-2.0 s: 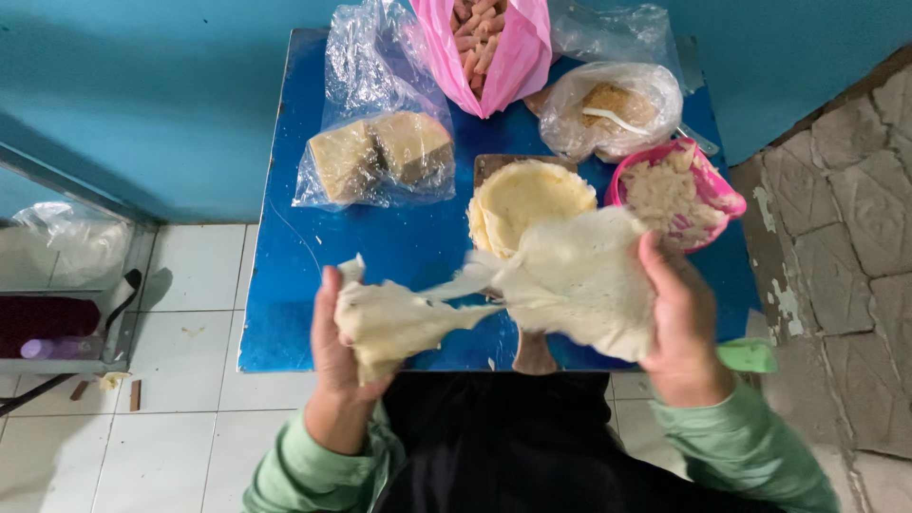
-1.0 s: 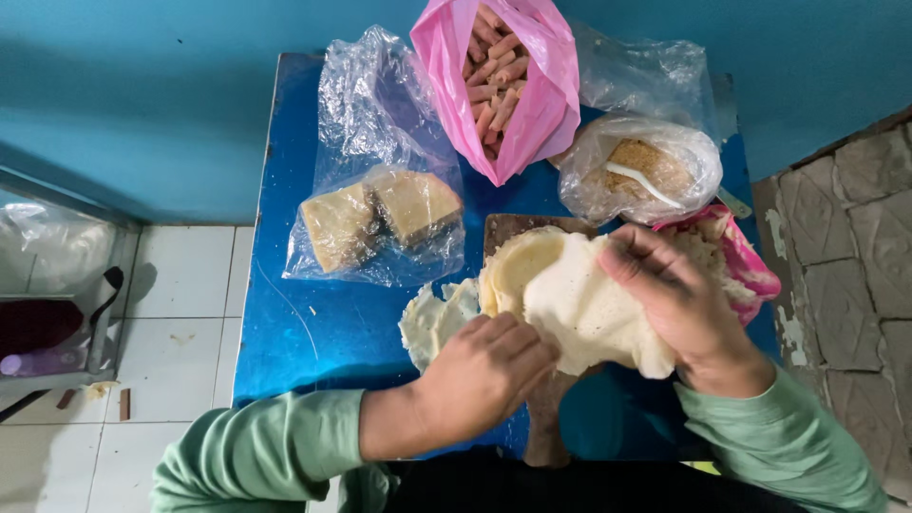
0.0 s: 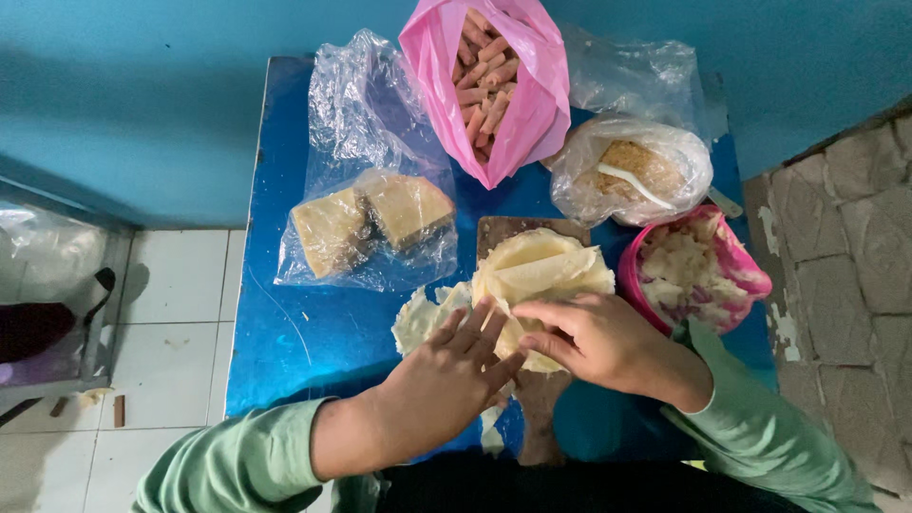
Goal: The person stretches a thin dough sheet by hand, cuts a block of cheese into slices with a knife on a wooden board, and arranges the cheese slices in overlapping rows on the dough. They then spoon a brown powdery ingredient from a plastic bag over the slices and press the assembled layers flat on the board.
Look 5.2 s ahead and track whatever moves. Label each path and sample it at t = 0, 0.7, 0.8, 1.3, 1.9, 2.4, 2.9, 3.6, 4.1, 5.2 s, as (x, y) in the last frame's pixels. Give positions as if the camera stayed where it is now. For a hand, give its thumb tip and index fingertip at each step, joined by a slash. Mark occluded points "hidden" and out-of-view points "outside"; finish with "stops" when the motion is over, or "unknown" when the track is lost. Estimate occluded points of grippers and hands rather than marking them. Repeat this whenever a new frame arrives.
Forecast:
torn dough scrap: (426, 318) (426, 318) (426, 318) (426, 318) (426, 318) (426, 318) (450, 364) (538, 353) (616, 320) (459, 374)
left hand: (503, 404)/(521, 343) (507, 353)/(515, 337) (514, 344)/(513, 329) (512, 326)/(521, 310) (499, 345)/(520, 328) (525, 331)/(529, 269) (441, 344)/(430, 325) (530, 307)/(523, 220) (610, 314)/(593, 237) (456, 320)/(432, 286)
right hand: (525, 340)/(518, 312) (555, 348)/(576, 321) (555, 351)/(567, 330) (563, 336)/(564, 319) (578, 354)/(568, 343) (556, 322)/(550, 261) (517, 350)/(501, 281) (556, 330)/(533, 295) (621, 255)/(634, 235) (700, 183)/(710, 155)

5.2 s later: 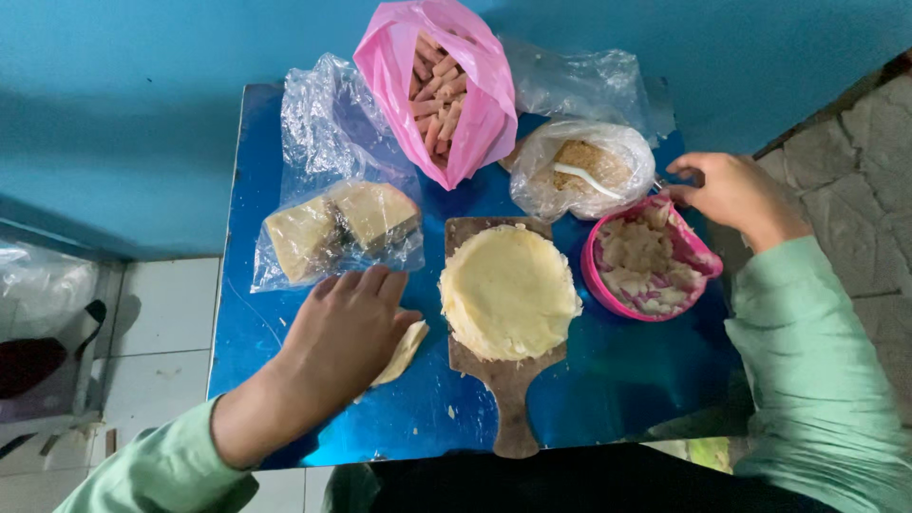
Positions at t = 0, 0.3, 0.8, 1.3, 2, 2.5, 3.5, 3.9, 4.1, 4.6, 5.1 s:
torn dough scrap: (400, 351) (380, 351) stops
stack of round dough sheets: (509, 292) (512, 292) (517, 294) (566, 265) (510, 292) stops
kitchen knife: (665, 184) (669, 177) (701, 169) (768, 174) (576, 277) (512, 274) (520, 285) (523, 297) (514, 289) (519, 294) (519, 298)
empty clear plastic bag: (577, 84) (577, 84) (616, 73) (609, 93) stops
left hand: (420, 317)/(397, 287) (499, 275)/(475, 232) (506, 279)/(494, 235) (542, 261)/(544, 237) (498, 336)/(484, 298) (504, 381)/(490, 296) (478, 319)/(519, 278) (475, 319)/(520, 272) (486, 318)/(527, 275) (479, 313)/(524, 269) (473, 304)/(520, 258)
right hand: (649, 182)/(656, 156) (633, 177)/(633, 158) (695, 192)/(689, 183) (778, 240)/(764, 227) (611, 335)/(610, 297) (550, 327)/(536, 280) (536, 329)/(523, 276) (563, 354)/(540, 292) (541, 343)/(524, 280) (555, 356)/(538, 298) (560, 356)/(544, 302)

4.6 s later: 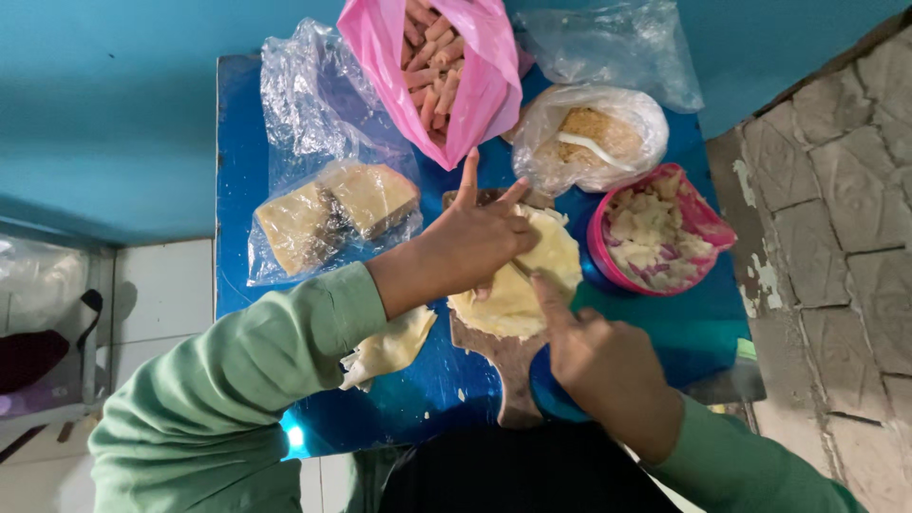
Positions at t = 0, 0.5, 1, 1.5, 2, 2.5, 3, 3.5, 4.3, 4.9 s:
kitchen knife: (523, 269) (523, 274) (531, 282) (536, 289) (542, 295) (528, 292) (516, 266) (486, 238) (508, 267) (602, 303)
left hand: (482, 289)/(526, 243) (475, 280)/(522, 231) (475, 278)/(520, 233) (481, 270)/(520, 228) (482, 263)/(523, 227) (491, 293)/(487, 231) (488, 307)/(470, 249) (494, 310)/(471, 250) (491, 306)/(468, 248) (466, 273)/(426, 230)
right hand: (561, 331)/(543, 274) (566, 331)/(549, 277) (594, 363)/(568, 305) (582, 360)/(568, 315) (590, 374)/(583, 330) (590, 388)/(578, 344) (560, 319)/(546, 269) (525, 297)/(505, 245) (563, 340)/(539, 287) (646, 363)/(642, 331)

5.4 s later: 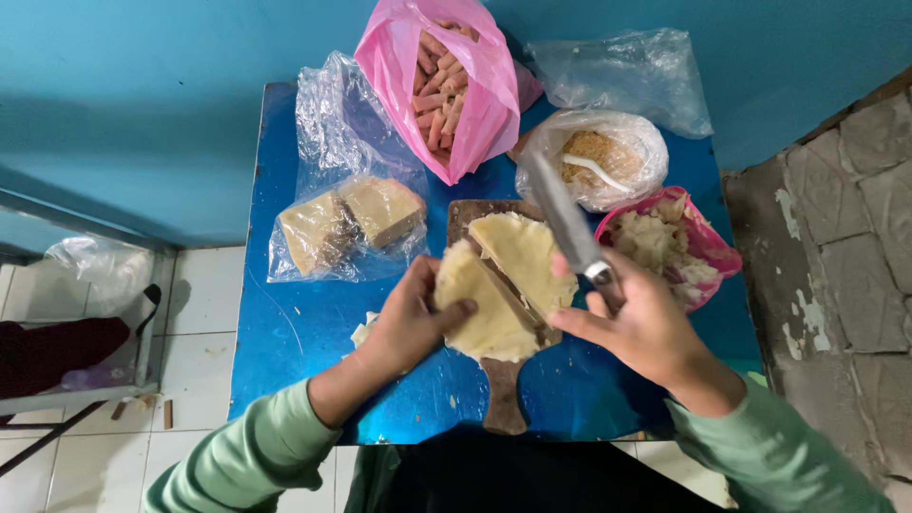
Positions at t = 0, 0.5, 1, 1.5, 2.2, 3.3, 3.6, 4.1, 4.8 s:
stack of round dough sheets: (504, 286) (516, 280) (525, 236) (545, 260) (547, 266) (555, 266) (515, 269) stops
kitchen knife: (571, 231) (570, 206) (631, 175) (603, 248) (604, 264) (553, 167) (592, 177) (596, 186) (551, 201)
left hand: (477, 305)/(461, 277) (518, 342)/(525, 257) (487, 246)/(486, 198) (535, 230)/(526, 186) (532, 262)/(508, 234) (528, 279)/(516, 243) (501, 274)/(501, 226) (498, 291)/(491, 274) (521, 320)/(500, 243)
right hand: (556, 317)/(561, 272) (538, 296)/(547, 272) (579, 270)/(598, 256) (574, 302)/(588, 305) (587, 310)/(595, 312) (629, 240)/(527, 247) (671, 239)/(546, 253) (582, 257)/(580, 229) (566, 251)/(587, 224)

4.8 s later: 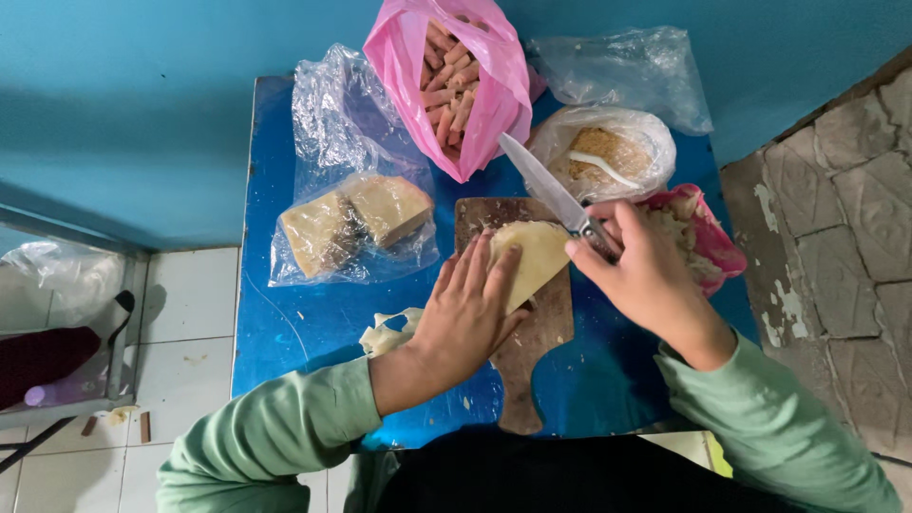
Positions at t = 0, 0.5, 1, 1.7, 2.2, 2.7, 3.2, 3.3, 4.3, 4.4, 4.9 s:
quarter wedge of stacked dough sheets: hidden hidden hidden hidden hidden hidden hidden hidden (482, 286) (486, 295) (486, 328)
kitchen knife: (557, 197) (537, 268) (539, 289) (523, 278) (521, 281) (518, 283) (522, 283) (531, 291) (682, 159) (679, 163) (682, 174)
left hand: (530, 315)/(508, 239) (480, 297)/(472, 242) (487, 307)/(530, 259) (482, 307)/(520, 272) (480, 309)/(522, 276) (476, 313)/(521, 276) (481, 282)/(521, 258) (486, 269)/(524, 252) (498, 285)/(465, 270) (495, 297)/(462, 277) (503, 360)/(486, 288)
right hand: (573, 246)/(592, 219) (577, 330)/(576, 286) (569, 343)/(561, 301) (547, 327)/(532, 285) (545, 332)/(531, 290) (542, 328)/(528, 292) (548, 330)/(536, 297) (564, 347)/(553, 317) (653, 166)/(657, 125) (652, 170)/(653, 130) (642, 218)/(654, 168)

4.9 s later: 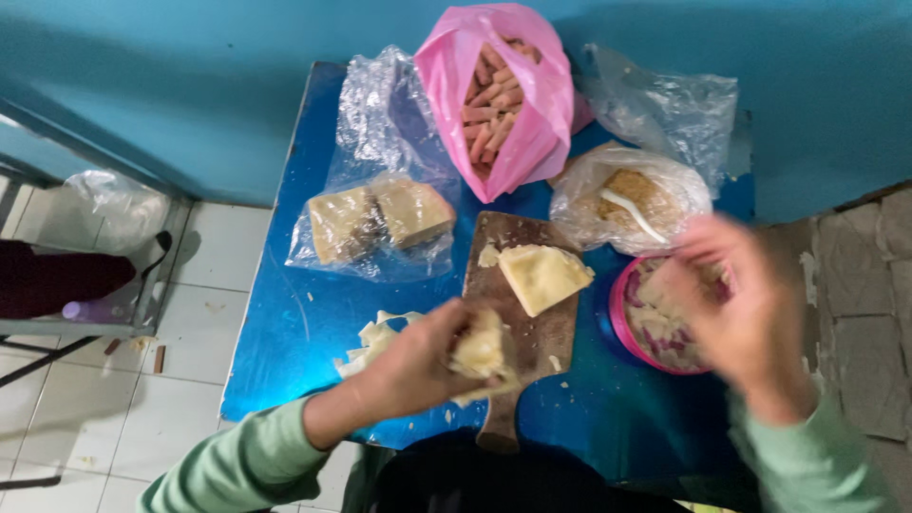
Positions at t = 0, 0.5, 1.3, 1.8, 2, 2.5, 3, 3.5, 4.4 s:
quarter wedge of stacked dough sheets: (482, 349) (465, 361) (322, 308) (307, 276) (314, 273) (310, 258) (325, 266) (317, 262) (317, 262)
clear plastic bag with dough wedges: (379, 191) (379, 191) (374, 183) (388, 174) (380, 177) (375, 172) (355, 179) (354, 194) (383, 174)
left hand: (492, 384)/(491, 310) (377, 313)/(363, 248) (341, 236)/(310, 222) (334, 268)/(321, 265) (315, 254)/(305, 269) (344, 286)/(324, 295) (335, 289)/(328, 266) (303, 193)/(283, 168) (444, 270)/(445, 214)
right hand: (662, 274)/(686, 225) (496, 368)/(481, 323) (362, 297)/(351, 254) (340, 236)/(328, 229) (341, 239)/(333, 231) (342, 218)/(356, 190) (353, 234)/(366, 225) (437, 287)/(430, 240) (538, 288)/(541, 226)

